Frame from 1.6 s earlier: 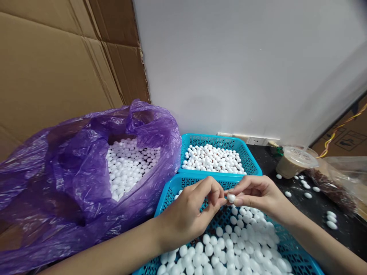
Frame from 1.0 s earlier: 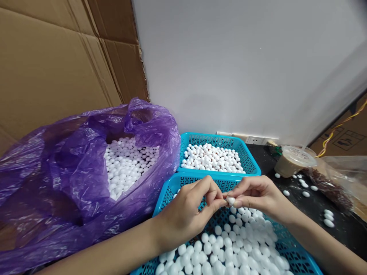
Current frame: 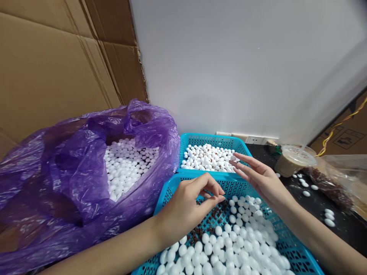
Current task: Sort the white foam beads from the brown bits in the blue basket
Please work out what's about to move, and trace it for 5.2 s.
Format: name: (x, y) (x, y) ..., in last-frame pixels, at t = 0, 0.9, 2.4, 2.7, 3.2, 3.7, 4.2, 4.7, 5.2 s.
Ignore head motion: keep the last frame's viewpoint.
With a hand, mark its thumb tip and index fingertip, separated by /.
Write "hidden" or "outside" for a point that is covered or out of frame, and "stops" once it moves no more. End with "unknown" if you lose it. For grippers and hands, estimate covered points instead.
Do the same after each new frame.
white foam bead: hidden hidden (226, 199) (228, 205) (231, 216) (231, 218) (231, 217) (230, 217) (230, 181)
left hand: (222, 198)/(218, 199) (220, 202)/(220, 202) (224, 210)/(220, 208) (228, 217)/(231, 201) (231, 221)/(237, 215) (227, 220)/(234, 215) (230, 221)/(233, 214) (227, 217)/(235, 215) (230, 223)/(229, 204)
right hand: (240, 166)/(235, 154) (238, 226)/(235, 218) (231, 204)/(225, 201) (232, 209)/(227, 208) (236, 218)/(229, 215) (237, 221)/(231, 216) (237, 223)/(230, 215) (235, 221)/(228, 215) (233, 184)/(229, 181)

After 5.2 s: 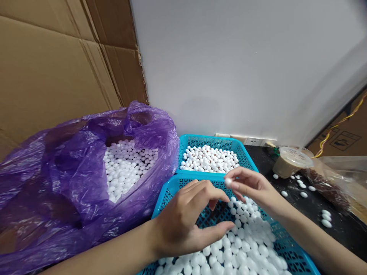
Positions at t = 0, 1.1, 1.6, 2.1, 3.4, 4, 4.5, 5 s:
left hand: (228, 223)/(227, 204) (201, 209)/(208, 212) (203, 214)/(206, 217) (205, 214)/(206, 218) (222, 212)/(222, 214) (224, 205)/(226, 207) (224, 206)/(226, 208) (221, 205)/(221, 205)
right hand: (232, 185)/(228, 182) (235, 195)/(227, 204) (233, 196)/(227, 206) (233, 196)/(227, 206) (224, 202)/(222, 200) (232, 197)/(225, 195) (232, 200)/(226, 198) (231, 204)/(225, 199)

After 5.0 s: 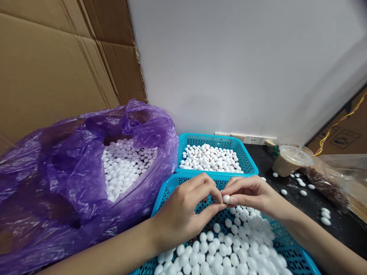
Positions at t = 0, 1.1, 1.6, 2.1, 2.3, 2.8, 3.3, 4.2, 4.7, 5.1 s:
white foam bead: (227, 199) (231, 204) (221, 229) hidden hidden hidden hidden hidden hidden hidden
white foam bead: hidden hidden hidden hidden hidden hidden hidden (222, 226) (222, 191) (226, 192)
left hand: (221, 205)/(220, 205) (224, 212)/(235, 198) (206, 193)/(215, 193) (206, 199)/(211, 198) (203, 208)/(209, 210) (205, 221)/(211, 219) (204, 217)/(209, 223) (209, 218)/(208, 221) (223, 212)/(224, 214) (224, 207)/(228, 210)
right hand: (231, 203)/(224, 198) (236, 211)/(233, 189) (227, 237)/(221, 224) (229, 185)/(227, 178) (231, 189)/(229, 187) (231, 209)/(222, 210) (230, 211)/(221, 213) (230, 235)/(219, 233) (223, 196)/(220, 193) (231, 195)/(225, 191)

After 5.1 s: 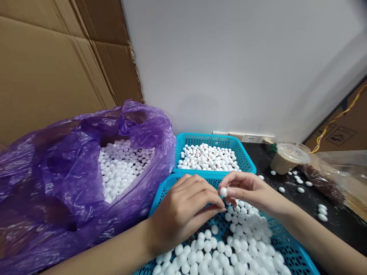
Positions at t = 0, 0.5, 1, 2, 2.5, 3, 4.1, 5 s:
white foam bead: (223, 192) (224, 198) (224, 201) (228, 210) (227, 214) (225, 207) (219, 198) hidden
left hand: (221, 207)/(224, 209) (221, 210)/(224, 211) (221, 209)/(224, 215) (223, 215)/(231, 206) (224, 219)/(228, 210) (223, 216)/(228, 204) (221, 218)/(224, 193) (205, 211)/(209, 213)
right hand: (228, 194)/(222, 190) (228, 198)/(224, 196) (229, 202)/(223, 199) (233, 213)/(222, 196) (231, 215)/(225, 200) (228, 208)/(227, 196) (223, 206)/(221, 193) (224, 198)/(219, 197)

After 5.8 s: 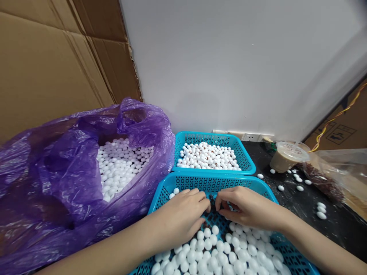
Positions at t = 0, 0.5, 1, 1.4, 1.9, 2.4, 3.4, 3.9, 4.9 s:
white foam bead: hidden hidden hidden hidden hidden (226, 200) (227, 208) (227, 211) hidden
left hand: (203, 220)/(208, 216) (203, 217)/(206, 224) (214, 225)/(215, 228) (224, 234)/(230, 238) (227, 238)/(227, 238) (222, 218)/(224, 218) (221, 215)/(224, 218) (221, 218)/(219, 216) (212, 214)/(213, 218)
right hand: (225, 211)/(219, 214) (225, 211)/(219, 215) (233, 224)/(229, 220) (229, 215)/(228, 215) (224, 217)/(224, 214) (233, 206)/(230, 195) (232, 213)/(229, 204) (233, 217)/(232, 207) (234, 166)/(232, 162)

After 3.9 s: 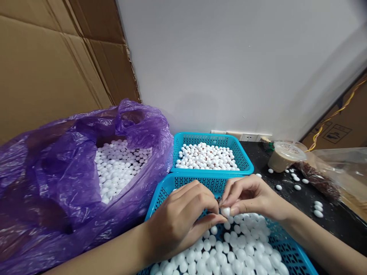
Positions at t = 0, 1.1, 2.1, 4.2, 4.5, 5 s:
left hand: (219, 218)/(217, 216) (211, 215)/(212, 218) unknown
right hand: (232, 217)/(230, 207) (232, 166)/(230, 162) (285, 177)/(280, 167) (330, 259)/(323, 250) outside/(331, 261) outside

